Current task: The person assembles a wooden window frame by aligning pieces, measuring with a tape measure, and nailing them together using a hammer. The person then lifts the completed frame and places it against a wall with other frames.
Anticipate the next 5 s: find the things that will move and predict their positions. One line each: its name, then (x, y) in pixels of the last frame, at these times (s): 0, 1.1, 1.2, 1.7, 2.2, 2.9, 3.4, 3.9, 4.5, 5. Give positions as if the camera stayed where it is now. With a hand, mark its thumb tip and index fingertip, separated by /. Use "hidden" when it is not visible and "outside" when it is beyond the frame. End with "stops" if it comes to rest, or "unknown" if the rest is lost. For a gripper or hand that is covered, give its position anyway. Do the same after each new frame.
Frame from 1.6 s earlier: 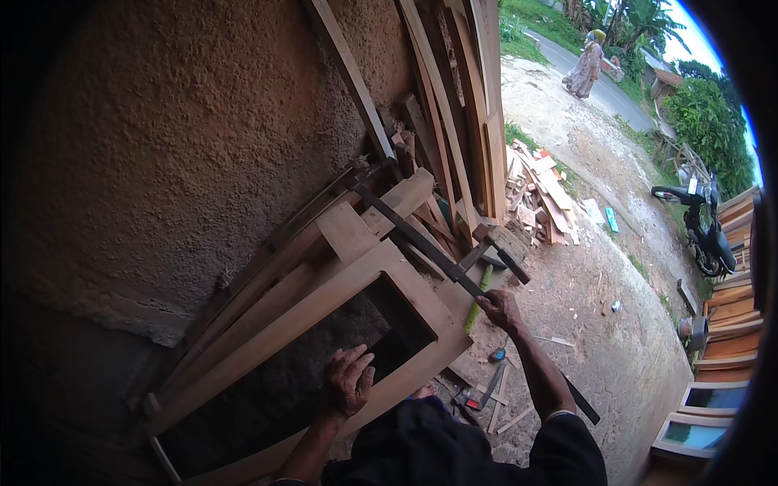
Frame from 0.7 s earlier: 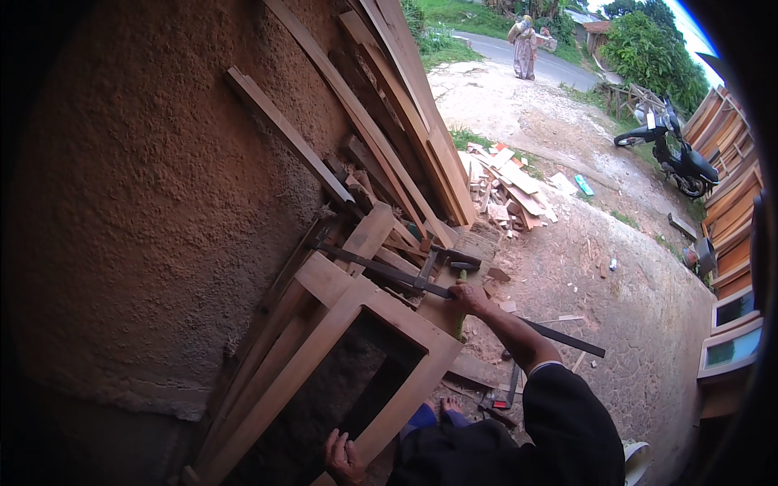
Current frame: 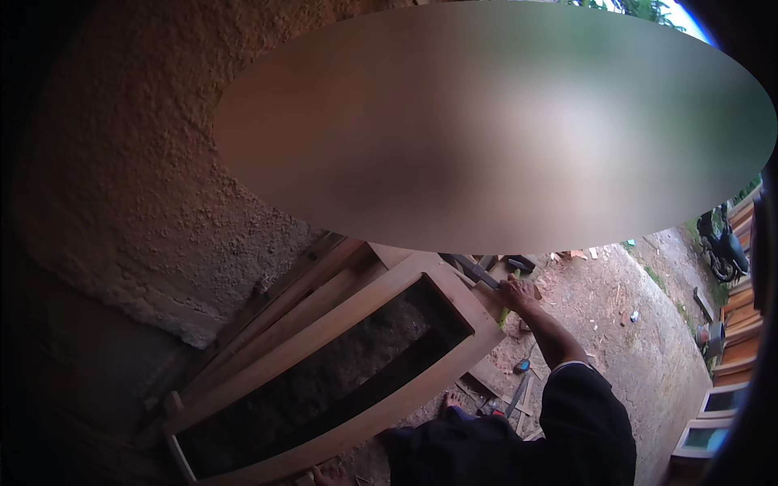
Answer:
wooden window frame with dark glass: (326, 374) (284, 415) (285, 413) (313, 446) outside (265, 343) (322, 388) (335, 359) (347, 358) (336, 370)
left hand: (313, 462)/(318, 460) (309, 465)/(314, 457) (302, 465)/(311, 457) (277, 405)/(280, 381) (251, 438)/(236, 389) (126, 431)/(131, 401) (242, 357)/(243, 361) (274, 337)/(267, 342) (283, 335)/(284, 345) (418, 357)/(413, 336)
right hand: (499, 293)/(505, 290) (296, 346)/(302, 344) (292, 354)/(300, 346) (342, 419)/(356, 397) outside/(406, 458) (444, 422)/(427, 378) (409, 391)/(398, 389) (401, 386)/(398, 389) (401, 391)/(400, 396) (484, 344)/(482, 345)

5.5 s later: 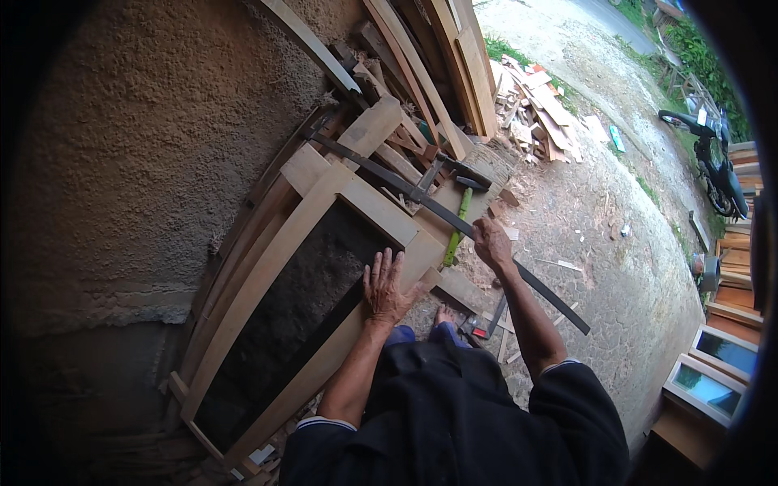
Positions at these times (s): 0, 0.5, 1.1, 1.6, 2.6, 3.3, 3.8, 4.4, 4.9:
green-handled hammer: (463, 213) (463, 213) (474, 188) (476, 206) (442, 222) (461, 243) (481, 213) (473, 206) (479, 207)
left hand: (421, 286)/(399, 253) (495, 294)/(493, 294) (497, 249)/(498, 245) (494, 260)/(496, 266) (423, 287)/(396, 249) (376, 261)/(353, 238) (415, 290)/(403, 254) (421, 287)/(403, 250) (420, 287)/(400, 256)
right hand: (475, 228)/(477, 226) (454, 211)/(473, 219) (467, 199)/(480, 202) (480, 217)/(479, 206) (449, 235)/(445, 217) (452, 248)/(455, 241) (481, 228)/(486, 214) (475, 212)/(466, 194) (489, 265)/(494, 247)

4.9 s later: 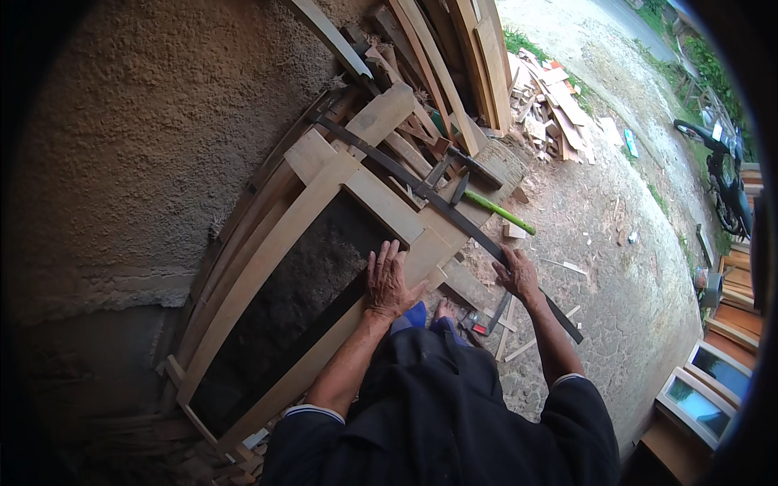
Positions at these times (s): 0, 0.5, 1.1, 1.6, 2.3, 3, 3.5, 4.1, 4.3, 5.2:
metal try square with red handle: (495, 317) (495, 317) (495, 317) (493, 324) (502, 331) (389, 258) (363, 226) (373, 218) (373, 214) (360, 214)
left hand: (423, 283)/(404, 250) (416, 282)/(402, 243) (396, 275)/(380, 234) (407, 277)/(384, 231) (417, 275)/(394, 237) (389, 291)/(386, 267) (367, 260)/(366, 246) (390, 269)/(377, 250) (389, 269)/(378, 252) (379, 271)/(382, 253)
right hand: (495, 264)/(502, 246) (493, 284)/(498, 271) (470, 343)/(469, 342) (473, 323)/(481, 337) (495, 361)/(509, 345) (400, 281)/(401, 268) (426, 235)/(433, 216) (428, 241)/(435, 222) stops

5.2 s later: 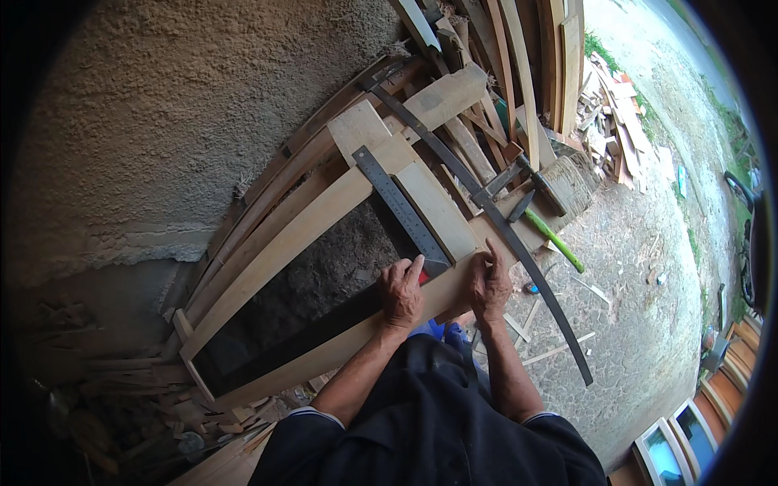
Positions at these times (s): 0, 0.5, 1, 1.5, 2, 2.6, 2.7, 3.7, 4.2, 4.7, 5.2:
metal try square with red handle: (410, 222) (411, 222) (403, 211) (401, 208) (419, 241) (464, 239) (463, 238) (462, 236) (466, 236) (462, 232) (523, 283)
left hand: (414, 274)/(421, 257) (415, 274)/(423, 257) (421, 278)/(422, 260) (425, 274)/(418, 259) (428, 285)/(426, 277) (465, 311)/(480, 276) (468, 312)/(478, 274) (465, 308)/(479, 274) (466, 307)/(480, 273) (467, 308)/(478, 270) (460, 300)/(447, 251)
right hand: (478, 260)/(490, 240) (478, 260)/(489, 239) (421, 255)/(420, 231) (423, 242)/(421, 217) (442, 287)/(451, 263) (486, 281)/(487, 268) (487, 280)/(486, 269) (487, 273)/(487, 265) (494, 276)/(494, 263) (492, 274)/(491, 265) (530, 319)/(528, 311)

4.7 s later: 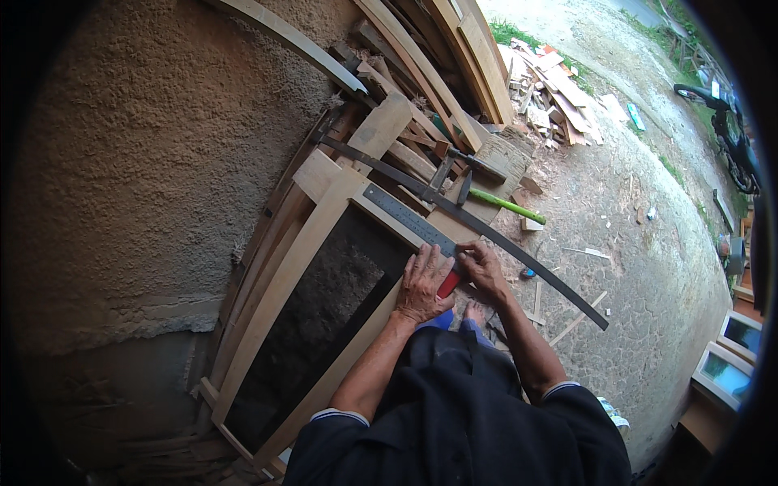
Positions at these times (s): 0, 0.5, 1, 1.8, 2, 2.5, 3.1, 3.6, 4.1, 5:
long metal bar clamp: (453, 209) (453, 209) (453, 209) (453, 209) (453, 209) (450, 209) (443, 228) (428, 297) (433, 307) (428, 303)
metal try square with red handle: (423, 228) (499, 257) (511, 328) (474, 274) (490, 269) stops
left hand: (451, 293)/(448, 255) (442, 288)/(415, 248) (428, 291)/(407, 253) (424, 303)/(403, 266) (428, 297)/(410, 261) (441, 284)/(422, 248) (444, 276)/(422, 247) (424, 282)/(433, 279) (432, 291)/(439, 287) (428, 290)/(443, 293)
right hand: (461, 255)/(458, 248) (517, 287)/(513, 281) (514, 346)/(513, 345) (476, 284)/(477, 283) (474, 296)/(474, 290) (507, 258)/(514, 256) (517, 291)/(530, 293) (519, 366)/(535, 363) (509, 370)/(522, 367) (503, 371)/(517, 367)

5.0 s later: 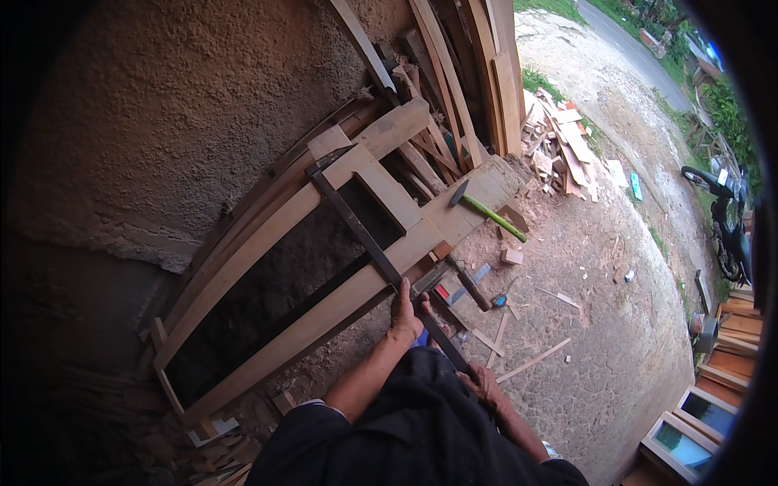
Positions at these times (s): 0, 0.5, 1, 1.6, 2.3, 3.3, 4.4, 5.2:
long metal bar clamp: (401, 284) (405, 292) (407, 300) (407, 302) (402, 304) (402, 306) (397, 301) (395, 299)
left hand: (402, 277)/(415, 287) (409, 289)/(423, 298) (415, 296)/(419, 296) (417, 295)/(423, 303) (405, 297)/(413, 307) (406, 293)/(410, 320) (410, 298)/(413, 316) (336, 187)/(321, 175)
right hand: (457, 376)/(472, 376) (462, 387)/(476, 387) (461, 393)/(474, 393) (464, 391)/(477, 392) (454, 395)/(467, 397) (486, 328)/(477, 329) (478, 311)/(472, 317) (458, 315)/(471, 303)

